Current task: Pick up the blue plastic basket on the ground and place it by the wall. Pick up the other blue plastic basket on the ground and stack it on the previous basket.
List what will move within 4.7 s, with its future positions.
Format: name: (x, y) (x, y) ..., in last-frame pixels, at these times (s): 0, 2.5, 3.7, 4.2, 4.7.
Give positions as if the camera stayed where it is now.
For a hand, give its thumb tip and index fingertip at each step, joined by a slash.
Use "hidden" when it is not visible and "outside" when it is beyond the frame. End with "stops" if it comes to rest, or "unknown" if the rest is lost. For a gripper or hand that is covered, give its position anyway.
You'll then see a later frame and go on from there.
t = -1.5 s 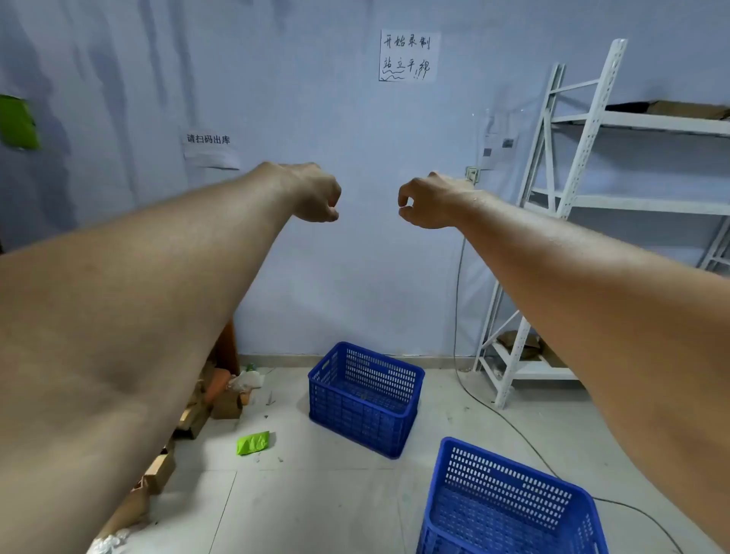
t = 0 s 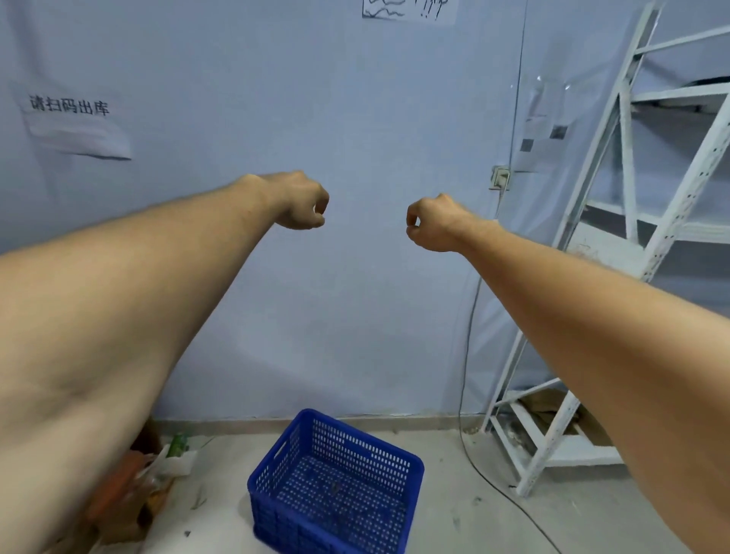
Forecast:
blue plastic basket: (336, 489) (305, 446) (392, 474) stops
left hand: (320, 216)/(314, 216) (236, 441)/(229, 443) outside outside outside
right hand: (415, 225)/(415, 227) (357, 434)/(363, 421) outside outside outside

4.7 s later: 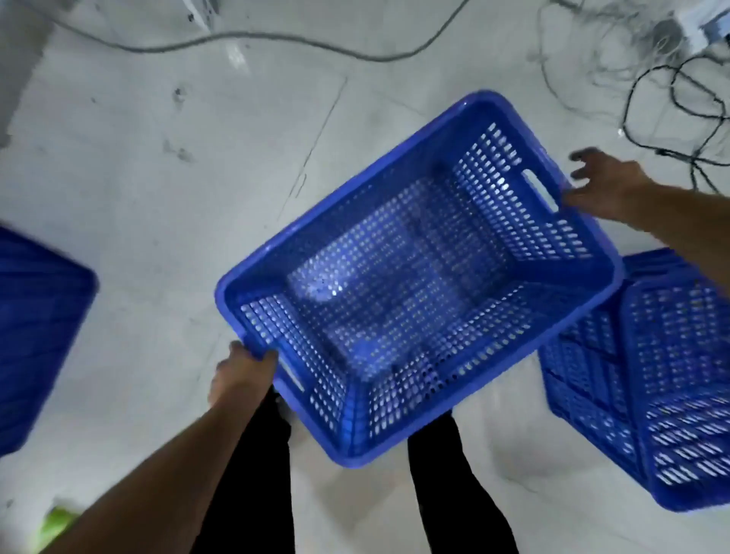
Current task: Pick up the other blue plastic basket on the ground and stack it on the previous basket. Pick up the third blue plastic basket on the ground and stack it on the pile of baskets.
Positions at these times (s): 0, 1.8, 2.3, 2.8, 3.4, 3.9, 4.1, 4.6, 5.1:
blue plastic basket: (416, 280) outside outside outside outside stops

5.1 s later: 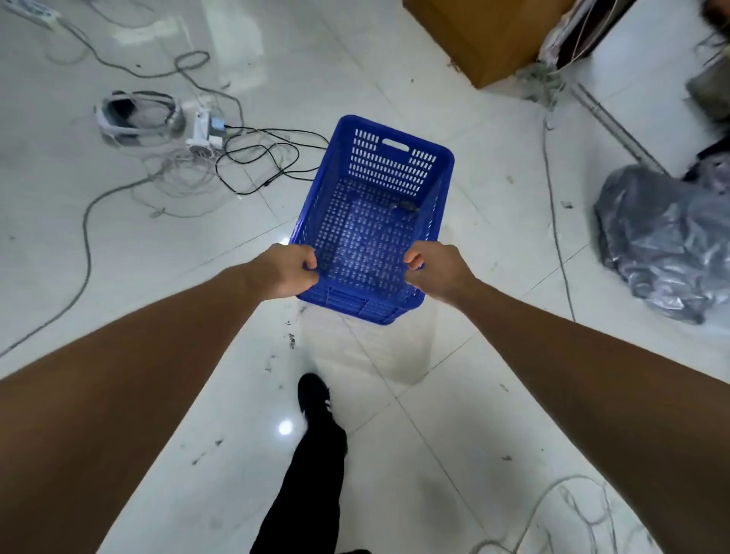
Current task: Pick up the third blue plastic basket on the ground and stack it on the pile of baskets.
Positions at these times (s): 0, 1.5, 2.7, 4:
blue plastic basket: (372, 220) (369, 208) outside hidden
left hand: (312, 273)/(312, 272) (336, 276)/(327, 282) unknown
right hand: (408, 276)/(407, 267) (396, 149)/(401, 143) outside unknown

